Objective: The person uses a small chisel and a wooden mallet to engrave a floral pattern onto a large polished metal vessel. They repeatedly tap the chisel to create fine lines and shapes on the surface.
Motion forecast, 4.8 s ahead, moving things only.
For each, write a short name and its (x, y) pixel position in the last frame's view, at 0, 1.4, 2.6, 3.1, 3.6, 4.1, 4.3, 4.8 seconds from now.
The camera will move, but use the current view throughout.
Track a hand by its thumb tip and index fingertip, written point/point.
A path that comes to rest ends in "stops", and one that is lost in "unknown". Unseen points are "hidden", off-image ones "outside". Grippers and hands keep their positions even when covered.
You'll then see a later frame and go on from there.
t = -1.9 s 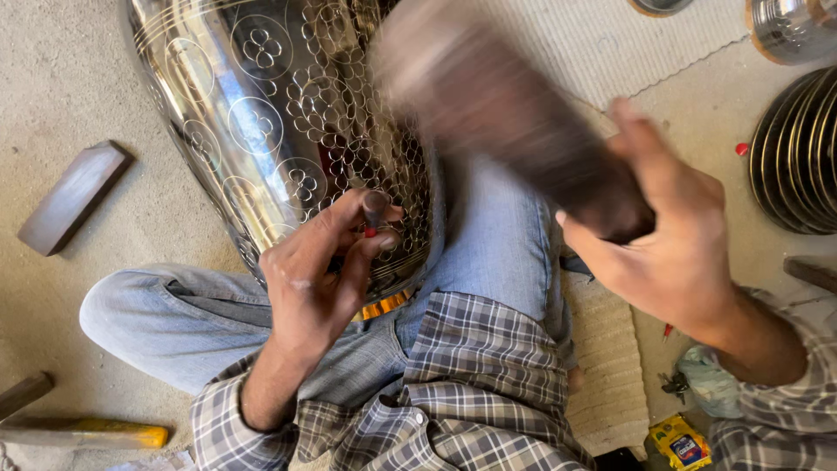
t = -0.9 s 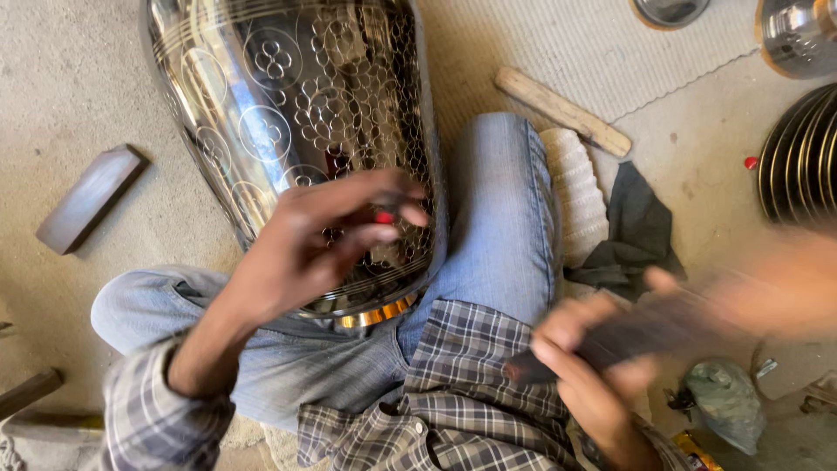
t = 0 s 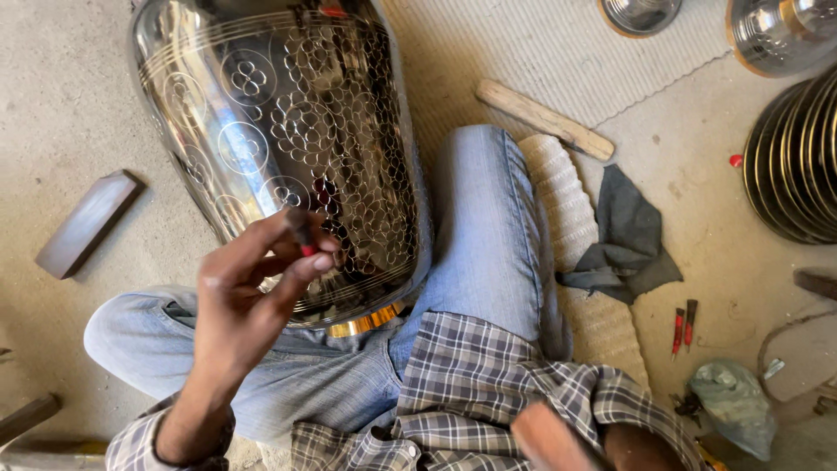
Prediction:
small metal chisel with red band: (303, 238) (438, 282) hidden (378, 250) (427, 260) (431, 291) (440, 264) (435, 267)
dark wooden mallet: (562, 447) (511, 299) (464, 230) (490, 229) (564, 247) (502, 309) (550, 290) (508, 281)
left hand: (323, 261)/(319, 219) (416, 297)/(466, 276) (357, 264)/(327, 245) (382, 256)/(377, 227) (386, 272)/(430, 244) (416, 292)/(455, 280) (421, 279)/(460, 256) (420, 271)/(447, 246)
right hand: (635, 437)/(728, 443) (505, 346)/(547, 300) (562, 240)/(514, 223) (566, 263)/(530, 195) (533, 315)/(552, 260) (514, 346)/(557, 297) (515, 337)/(570, 281) (522, 334)/(544, 281)

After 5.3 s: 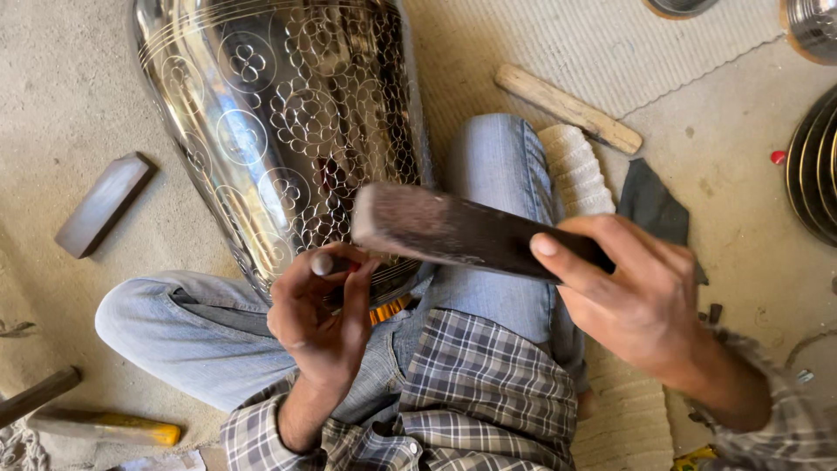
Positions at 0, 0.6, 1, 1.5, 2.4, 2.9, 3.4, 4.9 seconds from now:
small metal chisel with red band: (327, 267) (390, 247) (439, 255) (450, 252) (404, 238) (337, 266) (395, 244) (445, 254)
dark wooden mallet: (487, 238) (511, 228) (570, 260) (624, 277) (552, 212) (527, 199) (504, 234) (582, 273)
left hand: (359, 261)/(326, 253) (385, 252)/(387, 240) (408, 268)/(445, 241) (435, 273)/(469, 243) (392, 248)/(401, 217) (366, 260)/(325, 256) (392, 248)/(400, 224) (430, 278)/(464, 246)
right hand: (563, 266)/(549, 243) (570, 268)/(558, 211) (544, 320)/(587, 252) (551, 329)/(629, 261) (558, 278)/(572, 206) (553, 260)/(591, 186) (571, 281)/(551, 208) (537, 335)/(590, 269)

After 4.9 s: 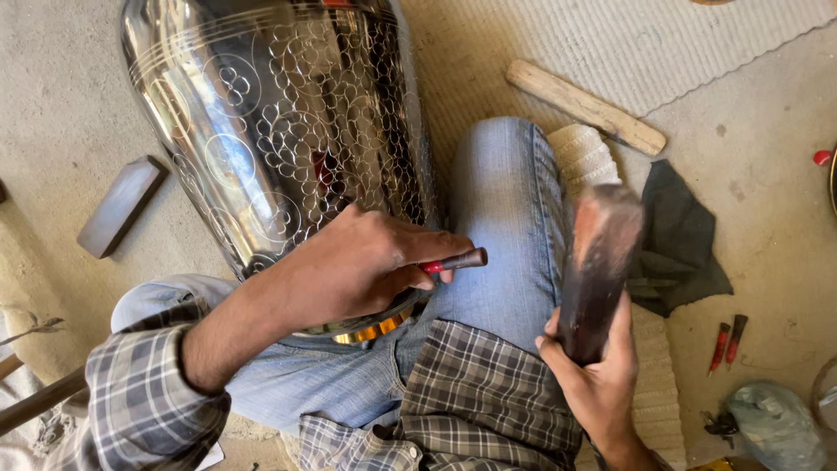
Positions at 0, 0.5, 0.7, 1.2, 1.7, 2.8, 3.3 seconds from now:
small metal chisel with red band: (450, 262) (440, 262) (444, 233) (465, 268) (418, 235) (383, 254) hidden
dark wooden mallet: (595, 279) (525, 282) (554, 269) (545, 276) (608, 217) (552, 184) (512, 248)
left hand: (434, 285)/(469, 254) (431, 276)/(460, 243) (429, 251)/(456, 218) (440, 275)/(489, 259) (411, 256)/(433, 208) (385, 261)/(385, 239) (366, 278)/(349, 285)
right hand: (546, 340)/(603, 275) (536, 336)/(563, 272) (536, 326)/(577, 259) (534, 329)/(582, 263) (569, 286)/(627, 201) (589, 239)/(624, 153) (593, 244)/(512, 238)

